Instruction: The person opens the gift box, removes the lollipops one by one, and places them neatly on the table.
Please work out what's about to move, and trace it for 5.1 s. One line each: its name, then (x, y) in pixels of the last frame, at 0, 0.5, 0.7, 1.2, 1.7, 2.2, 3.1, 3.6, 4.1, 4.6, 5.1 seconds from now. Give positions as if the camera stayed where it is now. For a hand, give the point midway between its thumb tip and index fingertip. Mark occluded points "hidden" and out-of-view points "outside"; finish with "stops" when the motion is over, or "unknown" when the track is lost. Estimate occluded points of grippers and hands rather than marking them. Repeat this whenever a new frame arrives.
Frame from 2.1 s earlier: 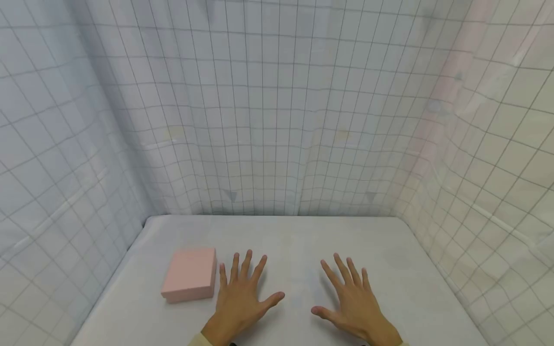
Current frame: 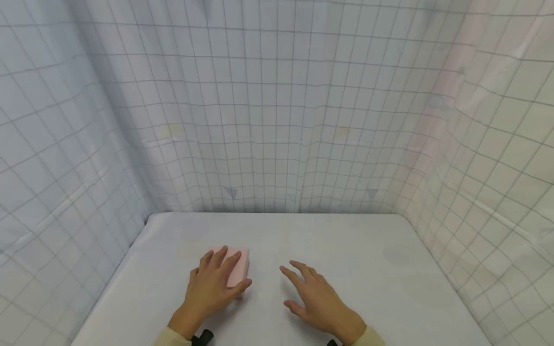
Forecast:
pink box lid: (229, 266) (247, 267) (255, 267) (275, 270) (284, 279) (286, 280) (288, 281) (288, 279) (289, 276) (284, 266) (266, 254)
pink gift box base: hidden (255, 292) (262, 292) (276, 295) (285, 306) (284, 306) (287, 294) stops
left hand: (236, 267) (247, 270) (252, 271) (263, 279) (266, 285) (265, 283) (267, 282) (269, 280) (269, 277) (263, 267) (242, 246)
right hand: (274, 283) (263, 284) (262, 284) (277, 286) (291, 295) (292, 284) (292, 285) (293, 283) (293, 280) (289, 262) (273, 252)

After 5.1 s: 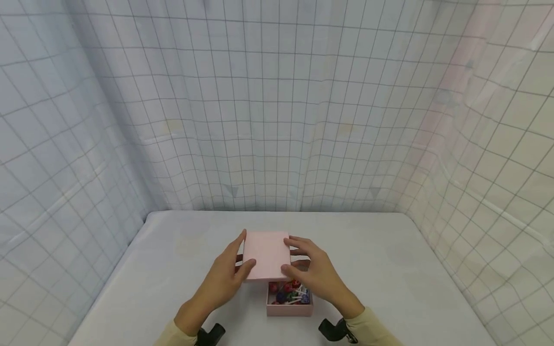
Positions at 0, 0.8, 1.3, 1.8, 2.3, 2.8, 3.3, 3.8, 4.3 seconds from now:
pink box lid: (267, 255) (240, 246) (235, 248) (237, 257) stops
left hand: (242, 245) (218, 237) (213, 243) (219, 265) (231, 267) (259, 272) (275, 279) stops
right hand: (274, 252) (253, 244) (243, 253) (242, 274) (248, 274) (265, 273) (269, 283) (268, 290) (270, 294)

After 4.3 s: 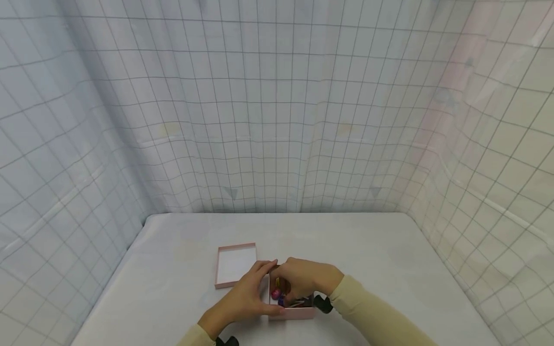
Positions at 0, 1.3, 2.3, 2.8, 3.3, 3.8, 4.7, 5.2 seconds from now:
purple lollipop: (281, 300) (283, 299) (290, 277) (297, 262) (310, 254) (315, 251) stops
right hand: (271, 297) (274, 299) (278, 283) (286, 265) (300, 255) (304, 252) (307, 254) (302, 253)

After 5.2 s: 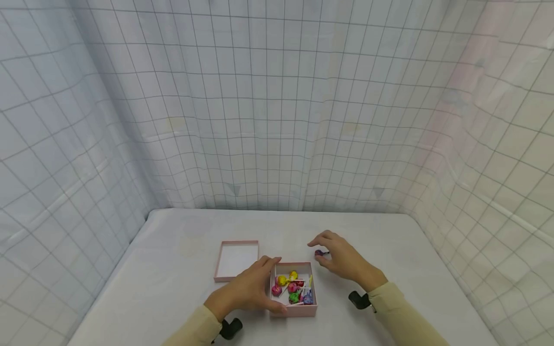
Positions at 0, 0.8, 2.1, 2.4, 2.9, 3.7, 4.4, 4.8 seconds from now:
yellow lollipop: (282, 281) (282, 281) (286, 285) (286, 286) (283, 286) (284, 276) (295, 268) (299, 265)
right hand: (304, 252) (279, 275) (274, 290) (275, 289) (273, 288) (274, 278) (285, 270) (290, 266)

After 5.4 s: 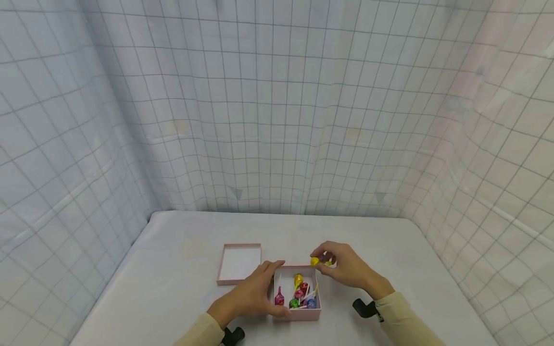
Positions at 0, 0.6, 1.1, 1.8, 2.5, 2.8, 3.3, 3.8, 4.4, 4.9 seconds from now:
yellow lollipop: (314, 261) (322, 263) (323, 266) stops
right hand: (305, 262) (314, 263) (314, 268) (316, 265) (308, 263) (292, 271) (291, 298) stops

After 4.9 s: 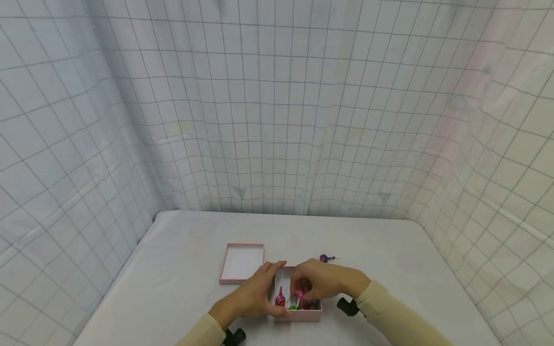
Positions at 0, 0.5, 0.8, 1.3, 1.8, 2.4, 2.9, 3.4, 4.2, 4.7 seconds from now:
pink lollipop: (299, 293) (299, 287) (301, 284) (305, 279) (309, 275) (322, 271) (331, 273) stops
right hand: (289, 300) (289, 291) (290, 286) (294, 281) (298, 276) (311, 271) (320, 274) stops

